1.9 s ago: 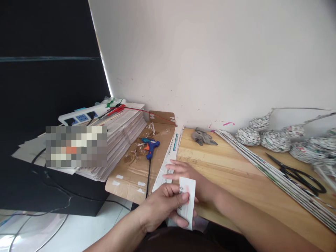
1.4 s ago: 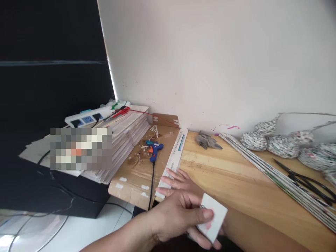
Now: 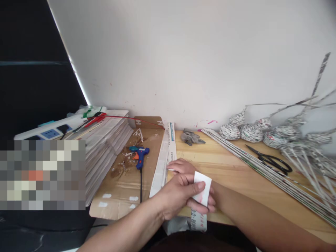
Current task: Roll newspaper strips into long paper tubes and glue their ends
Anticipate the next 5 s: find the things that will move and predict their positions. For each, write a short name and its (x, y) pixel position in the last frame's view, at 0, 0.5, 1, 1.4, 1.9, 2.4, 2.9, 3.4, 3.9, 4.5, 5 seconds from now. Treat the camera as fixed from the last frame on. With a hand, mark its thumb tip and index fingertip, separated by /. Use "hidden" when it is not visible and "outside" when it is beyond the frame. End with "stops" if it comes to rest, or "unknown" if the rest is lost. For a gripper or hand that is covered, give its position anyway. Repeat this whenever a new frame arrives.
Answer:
newspaper strip with bold Chinese headline: (200, 206) (212, 234) (203, 217) (197, 209) (198, 200) (187, 187) (185, 186) (184, 187) (183, 184) stops
stack of flat newspaper strips: hidden (161, 161) (158, 165) (157, 167) (161, 164) (163, 161) stops
crumpled grey cloth: (191, 138) (191, 138) (191, 138) (191, 138) (191, 138) (191, 137) (191, 135) (189, 135) (190, 135) (190, 131) (190, 131)
left hand: (208, 185)/(213, 193) (218, 223)/(226, 232) (208, 197)/(216, 205) (201, 193)/(209, 200) (204, 180)/(210, 186) (189, 150)/(194, 151) (190, 150)/(193, 150) (188, 149)/(191, 152) (188, 148)/(191, 151) (186, 146)/(188, 147) (189, 149)/(193, 153)

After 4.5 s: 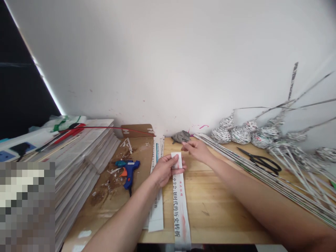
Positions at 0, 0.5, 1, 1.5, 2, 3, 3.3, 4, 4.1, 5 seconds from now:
left hand: (180, 156)/(183, 157) (184, 159)/(188, 163) (186, 161)/(189, 165) (189, 164)/(190, 165) (188, 164)/(191, 167) (188, 163)/(189, 166) (188, 163)/(191, 166) stops
right hand: (183, 144)/(182, 147) (187, 157)/(185, 167) (187, 162)/(180, 161) (187, 160)/(182, 161) (187, 161)/(183, 163) (187, 163)/(183, 162) (188, 162)/(184, 162) (186, 162)/(189, 165) (186, 160)/(190, 165) (188, 161)/(185, 164)

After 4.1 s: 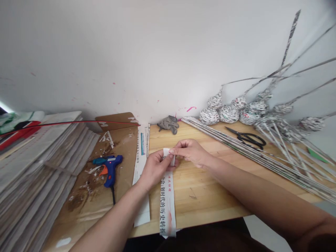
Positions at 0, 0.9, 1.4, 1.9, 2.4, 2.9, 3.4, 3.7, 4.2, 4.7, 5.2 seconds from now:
left hand: (176, 154)/(178, 156) (174, 153)/(178, 155) (176, 155)/(179, 156) (176, 155)/(179, 155) (175, 154)/(179, 154) (176, 154)/(179, 154) (177, 156)/(179, 154) (175, 154)/(176, 152) (175, 154)/(179, 154) (175, 155)/(179, 155) (180, 162)/(181, 161)

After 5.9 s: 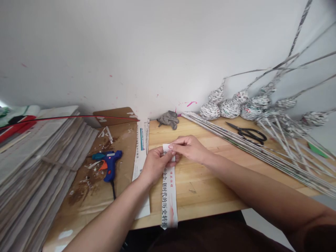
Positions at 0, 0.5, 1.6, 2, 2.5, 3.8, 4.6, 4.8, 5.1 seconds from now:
newspaper strip with bold Chinese headline: (169, 188) (170, 187) (178, 205) (180, 205) (182, 202) (184, 200) (182, 197) stops
left hand: (176, 150)/(179, 151) (180, 154)/(179, 157) (184, 160)/(183, 161) (183, 160)/(184, 161) (186, 163)/(187, 164) (188, 167)/(189, 168) (190, 171)/(191, 172) stops
right hand: (170, 147)/(168, 151) (169, 148)/(171, 150) (169, 157)/(175, 158) (171, 160)/(174, 160) (169, 160)/(176, 159) (172, 166)/(171, 164) (170, 162)/(175, 161) (172, 167)/(173, 166) (172, 167)/(173, 167)

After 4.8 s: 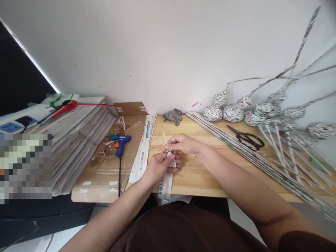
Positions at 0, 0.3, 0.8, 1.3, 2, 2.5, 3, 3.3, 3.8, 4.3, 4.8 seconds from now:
newspaper strip with bold Chinese headline: (169, 173) (169, 172) (169, 170) (171, 168) (172, 166) (170, 164) (171, 163) (170, 161) (168, 158) (167, 158) (165, 161)
left hand: (178, 155)/(180, 158) (178, 157)/(180, 159) (178, 159)/(180, 163) (177, 160)/(178, 164) (178, 161)/(179, 165) (178, 162)/(177, 167) (177, 162)/(177, 166) (177, 162)/(177, 166) (176, 160)/(177, 164) (175, 161)/(176, 166) (172, 165)/(173, 170)
right hand: (164, 149)/(166, 151) (164, 148)/(166, 151) (163, 149)/(168, 150) (164, 147)/(169, 148) (164, 150)/(169, 151) (163, 151)/(170, 151) (164, 151)/(168, 152) (163, 151)/(168, 152) (164, 153)/(166, 155) (163, 155)/(166, 155) (165, 131)/(164, 143)

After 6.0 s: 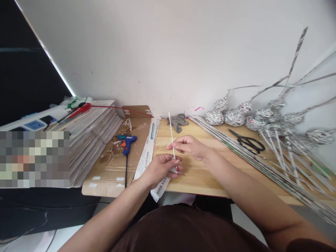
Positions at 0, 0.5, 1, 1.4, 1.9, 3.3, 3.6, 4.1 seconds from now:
newspaper strip with bold Chinese headline: (174, 155) (174, 157) (172, 154) (172, 151) (173, 147) (171, 140) (172, 138) (172, 134)
left hand: (181, 161)/(182, 162) (181, 165)/(182, 170) stops
right hand: (171, 145)/(167, 150) (171, 148)/(172, 151) (169, 152)/(170, 155) (170, 153)/(172, 156) (171, 151)/(174, 153) (171, 156)/(173, 157) stops

